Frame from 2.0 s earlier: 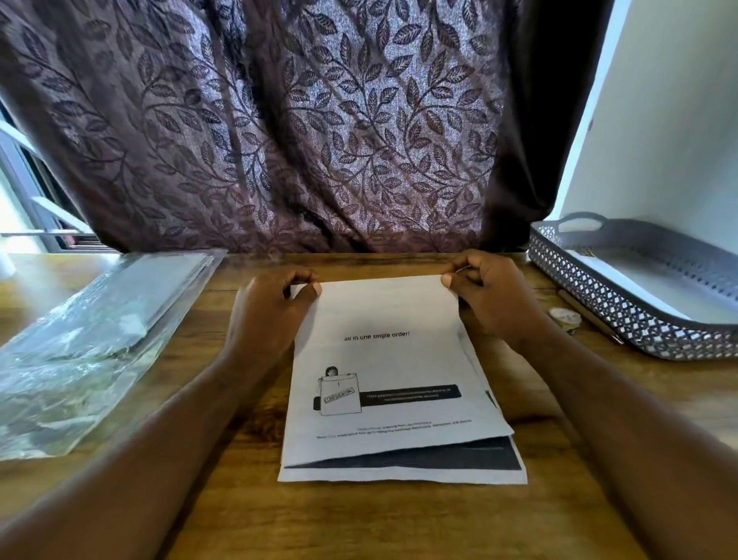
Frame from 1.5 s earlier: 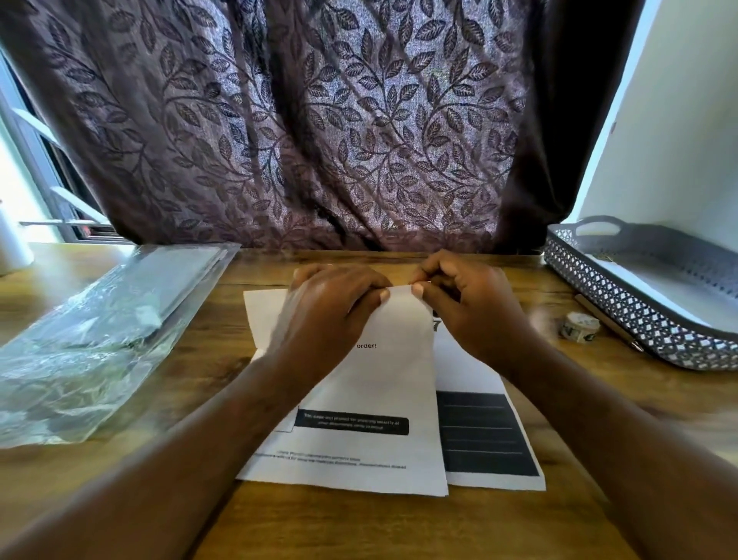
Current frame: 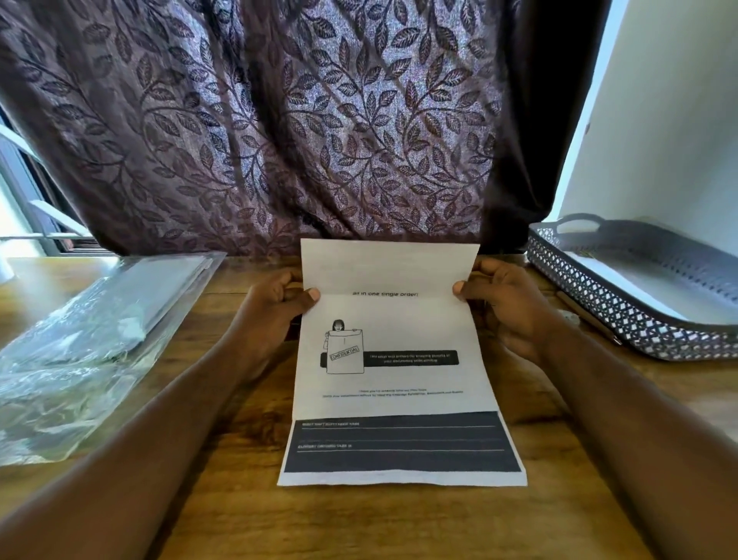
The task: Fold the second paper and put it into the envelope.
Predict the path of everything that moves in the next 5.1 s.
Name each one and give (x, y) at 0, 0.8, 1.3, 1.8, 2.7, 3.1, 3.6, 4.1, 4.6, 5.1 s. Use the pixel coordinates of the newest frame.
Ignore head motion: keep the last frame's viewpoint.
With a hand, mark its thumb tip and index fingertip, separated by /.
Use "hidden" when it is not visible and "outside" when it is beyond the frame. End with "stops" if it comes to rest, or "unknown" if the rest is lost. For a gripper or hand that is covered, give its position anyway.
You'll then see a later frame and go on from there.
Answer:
white printed paper sheet: (392, 329) (392, 349) (418, 381) (377, 358) (347, 353) (384, 345) (384, 330) (360, 264) (378, 278) (391, 262)
left hand: (315, 293)/(322, 281) (335, 304)/(340, 298) (372, 320)/(380, 316) (326, 302)/(332, 300) (343, 295)/(340, 299) (317, 292)/(312, 298) (306, 272)/(308, 289) (297, 278)/(309, 270) (287, 252)/(326, 265) (331, 277)/(334, 262)
right hand: (453, 288)/(445, 270) (440, 292)/(434, 278) (381, 318)/(376, 313) (425, 309)/(431, 323) (404, 296)/(399, 301) (438, 289)/(432, 294) (446, 283)/(442, 287) (459, 277)/(441, 262) (437, 277)/(429, 268) (441, 259)/(427, 253)

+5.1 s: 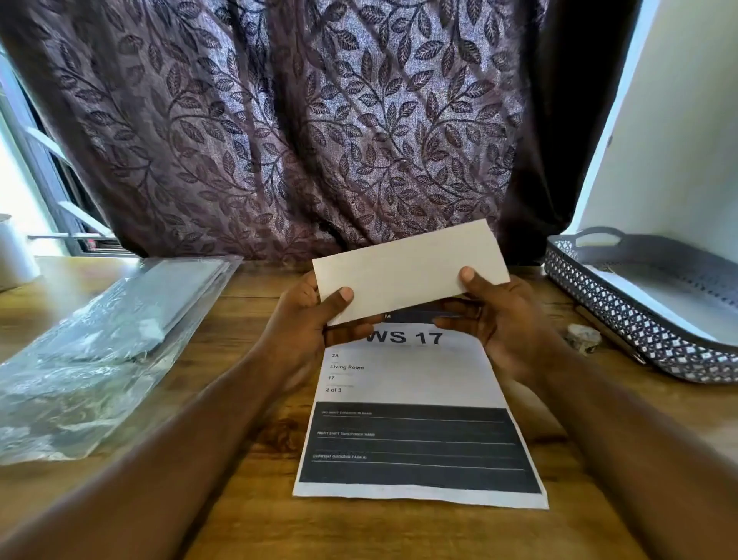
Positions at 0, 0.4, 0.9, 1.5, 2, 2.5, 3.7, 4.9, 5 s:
white printed paper sheet: (409, 271) (455, 273) (421, 276) (382, 265) (328, 273) (369, 272) (406, 347) (415, 344) (415, 344)
left hand: (350, 285)/(352, 269) (390, 302)/(390, 275) (369, 295)/(369, 276) (332, 266)/(348, 269) (375, 286)/(387, 273) (298, 256)/(325, 262) (327, 293)/(314, 305) outside outside
right hand: (461, 271)/(446, 263) (409, 298)/(394, 285) (477, 260)/(456, 258) (442, 278)/(416, 290) (402, 293)/(379, 305) (431, 292)/(410, 296) (472, 322)/(481, 326) (15, 419)/(26, 404) (16, 410)/(31, 393)

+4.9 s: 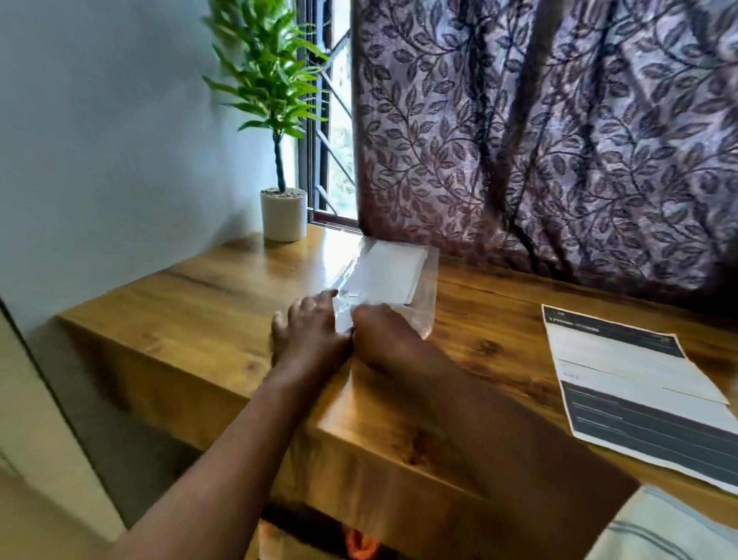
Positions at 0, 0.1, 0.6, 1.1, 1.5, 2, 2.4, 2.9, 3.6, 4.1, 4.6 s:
long white envelope: (381, 277) (381, 277) (375, 268) (375, 268) (356, 275) (528, 234) (569, 317) (607, 423) (610, 401) (593, 413) (608, 420)
left hand: (352, 325)/(332, 287) (347, 329)/(331, 284) (360, 320)/(312, 272) (349, 306)/(320, 279) (351, 312)/(324, 294) (335, 297)/(331, 272) (507, 272)/(515, 283) (634, 365)/(643, 349) (622, 347)/(639, 338) (622, 349)/(638, 345) (628, 368)/(646, 356)
right hand: (359, 326)/(353, 320) (354, 321)/(350, 313) (359, 303)/(364, 296) (357, 308)/(354, 303) (368, 274)/(376, 280) (649, 165)/(624, 147) (656, 369)/(632, 342) (643, 327)/(650, 302) (681, 337)/(688, 332) (663, 348)/(653, 343) (680, 331)/(675, 361)

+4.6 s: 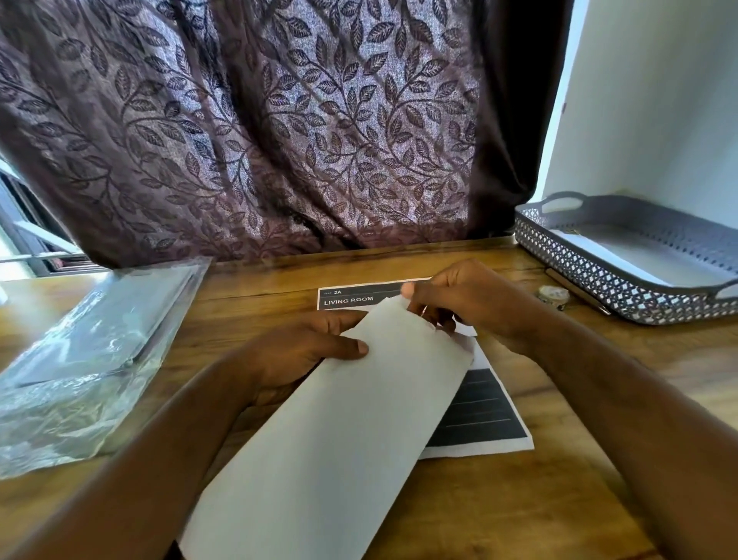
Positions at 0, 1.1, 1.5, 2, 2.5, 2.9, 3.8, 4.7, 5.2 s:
white printed paper sheet: (464, 329) hidden hidden hidden hidden (401, 325) (408, 314) (408, 266) (404, 270)
long white envelope: (332, 439) (361, 370) (366, 313) (353, 293) (314, 314) (284, 317) (267, 318) (268, 313) (282, 311)
left hand: (367, 350)/(389, 324) (320, 356)/(341, 317) (270, 283)/(275, 269) (313, 288)/(263, 227) (376, 348)/(376, 256) (334, 344)/(316, 248) (332, 346)/(301, 245) (341, 347)/(310, 240) (350, 343)/(327, 246)
right hand: (404, 288)/(411, 320) (452, 287)/(430, 294) (452, 268)/(428, 279) (438, 268)/(410, 271) (437, 232)/(382, 274) (445, 294)/(445, 298) (444, 311)/(450, 294) (472, 234)/(463, 242) (429, 261)/(433, 251)

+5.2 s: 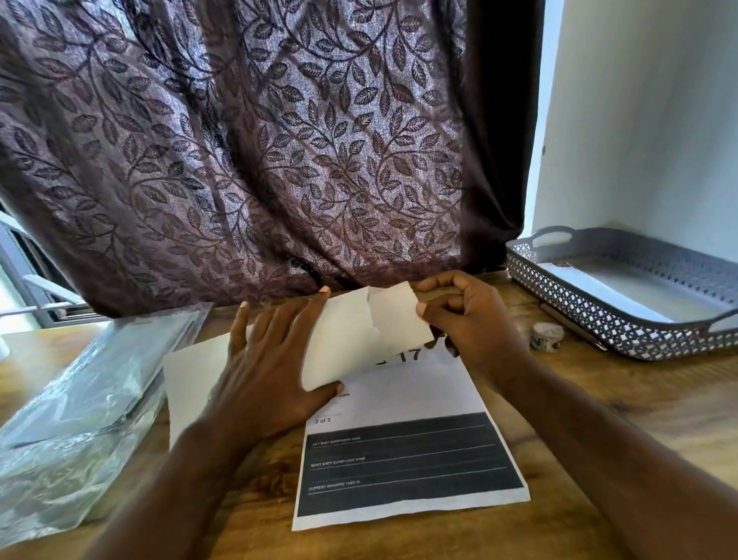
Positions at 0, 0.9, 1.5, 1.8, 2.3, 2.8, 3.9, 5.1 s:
long white envelope: (277, 361) (288, 367) (285, 367) (284, 367) (307, 368) (402, 426) (393, 464) (378, 460)
left hand: (346, 391)/(320, 295) (357, 395)/(333, 296) (360, 401)/(331, 298) (361, 405)/(326, 294) (345, 360)/(295, 273) (342, 335)/(356, 323) (349, 354)/(351, 355) (332, 346)/(346, 352)
right hand: (421, 304)/(424, 294) (378, 346)/(363, 326) (379, 356)/(367, 337) (425, 287)/(421, 289) (392, 337)/(397, 315) (418, 318)/(411, 309) (382, 347)/(377, 345) (399, 344)/(395, 352)

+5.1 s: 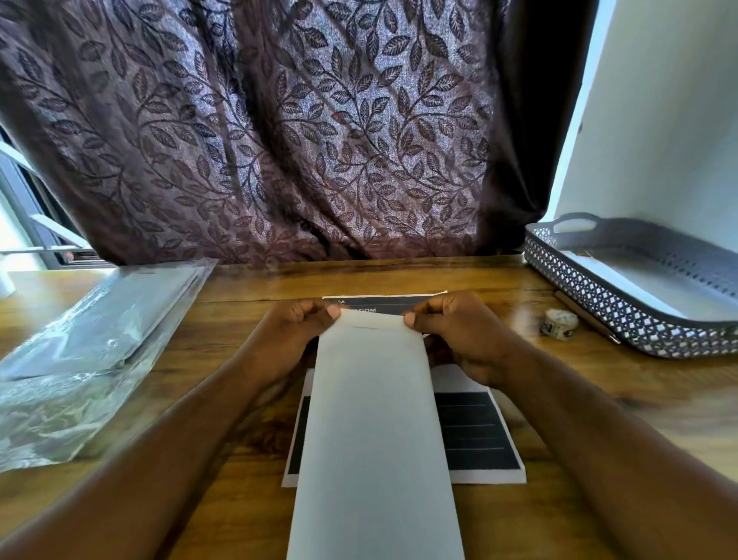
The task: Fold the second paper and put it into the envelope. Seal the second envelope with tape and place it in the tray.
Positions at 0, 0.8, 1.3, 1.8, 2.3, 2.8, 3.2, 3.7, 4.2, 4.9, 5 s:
long white envelope: (375, 427) (350, 338) (422, 394) (420, 405) stops
small tape roll: (559, 324) (559, 324) (559, 324) (559, 324) (559, 322) (495, 316) (426, 322) (424, 321) (425, 322) (544, 305) (549, 312)
right hand: (405, 316)/(400, 324) (419, 269)/(401, 267) (435, 317)/(438, 324) (460, 302)/(454, 306) (553, 324)/(559, 295) (484, 325)/(501, 288) (427, 337)/(432, 286) (422, 334)/(426, 282) (427, 334)/(430, 270) (530, 303)/(557, 268) (539, 310)/(559, 281)

